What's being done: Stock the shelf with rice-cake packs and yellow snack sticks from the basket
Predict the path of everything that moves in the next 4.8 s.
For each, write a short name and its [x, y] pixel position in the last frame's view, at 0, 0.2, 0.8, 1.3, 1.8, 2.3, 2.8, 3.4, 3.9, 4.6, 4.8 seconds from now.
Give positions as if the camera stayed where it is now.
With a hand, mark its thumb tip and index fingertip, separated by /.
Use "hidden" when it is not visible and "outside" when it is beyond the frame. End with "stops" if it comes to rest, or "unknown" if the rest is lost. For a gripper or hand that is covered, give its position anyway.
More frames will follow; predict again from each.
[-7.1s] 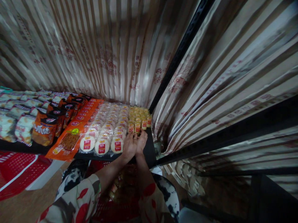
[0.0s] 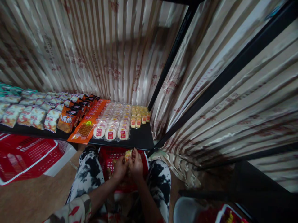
yellow snack stick pack: [129, 155] [130, 152] [135, 143] [140, 136] [142, 133] [144, 129] [145, 125] [145, 123] stops
left hand: [128, 161]/[128, 159] [129, 157]/[130, 155] [133, 146]/[135, 144] [138, 138]/[139, 137] [141, 135]/[141, 133] [140, 133]/[142, 130] [141, 129]/[142, 127] [141, 129]/[140, 126] [141, 129]/[142, 127] stops
right hand: [131, 157]/[134, 149] [134, 156]/[135, 150] [137, 150]/[138, 144] [140, 140]/[143, 136] [143, 137]/[144, 133] [144, 134]/[146, 129] [145, 129]/[148, 125] [144, 126]/[148, 123] [145, 125]/[146, 123] [148, 124]/[147, 121] [147, 122]/[146, 121]

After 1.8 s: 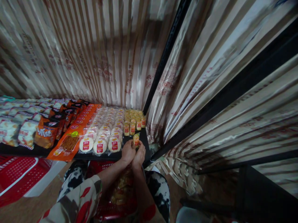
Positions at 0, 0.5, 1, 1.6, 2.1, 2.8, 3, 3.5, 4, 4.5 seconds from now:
yellow snack stick pack: [136, 140] [138, 136] [140, 131] [140, 128] [138, 128] stops
left hand: [134, 145]/[135, 142] [134, 142]/[136, 139] [135, 137]/[135, 134] [134, 137]/[134, 133] [134, 137]/[135, 134] stops
right hand: [137, 147]/[138, 141] [138, 142]/[140, 136] [139, 137]/[142, 132] [138, 133]/[142, 129] [139, 132]/[141, 129] [142, 130]/[142, 126] [141, 128]/[140, 126] [140, 128]/[141, 124] [141, 127]/[142, 124] [141, 126]/[143, 122]

